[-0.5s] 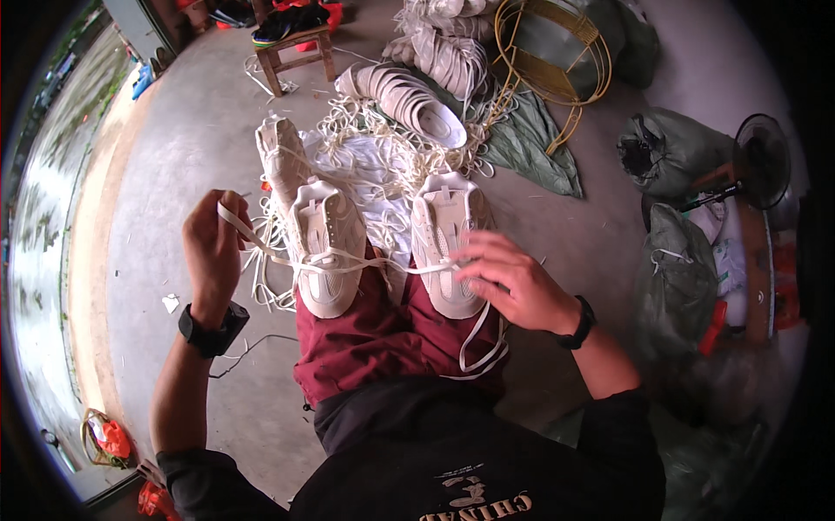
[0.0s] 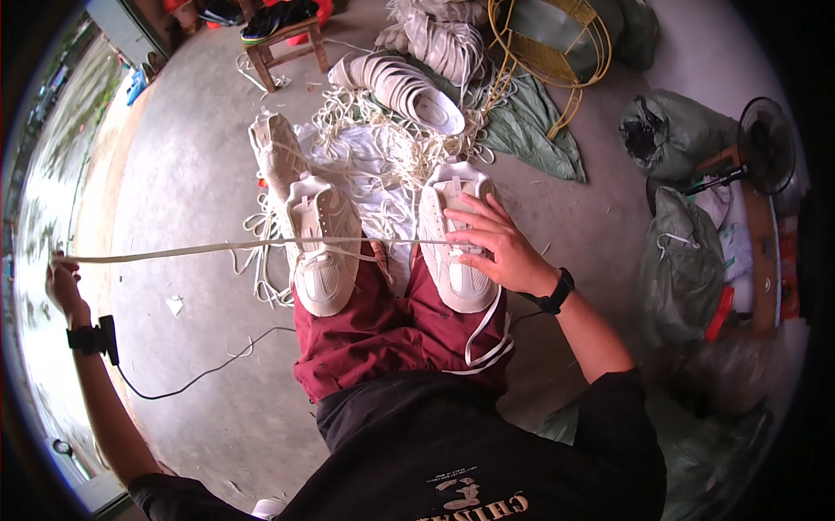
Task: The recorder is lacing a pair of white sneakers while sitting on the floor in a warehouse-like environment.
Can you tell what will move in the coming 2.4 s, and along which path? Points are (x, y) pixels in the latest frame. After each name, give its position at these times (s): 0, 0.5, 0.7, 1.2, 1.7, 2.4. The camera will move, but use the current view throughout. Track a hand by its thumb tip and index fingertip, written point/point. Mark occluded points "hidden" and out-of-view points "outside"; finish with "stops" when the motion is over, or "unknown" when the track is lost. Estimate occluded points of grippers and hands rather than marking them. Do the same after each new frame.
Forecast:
white flat shoelace: (254, 244) (277, 262) (427, 292) (446, 396) (451, 395) (436, 397)
left hand: (58, 258)/(65, 248) (99, 249)/(109, 243) (259, 242)/(270, 242) (421, 248)/(414, 260) (427, 249)/(420, 261) (415, 252)/(417, 247)
right hand: (467, 256)/(456, 239) (466, 278)/(479, 275) (490, 403)/(505, 388) (486, 493)/(475, 469) (511, 476)/(501, 456) (502, 462)/(502, 448)

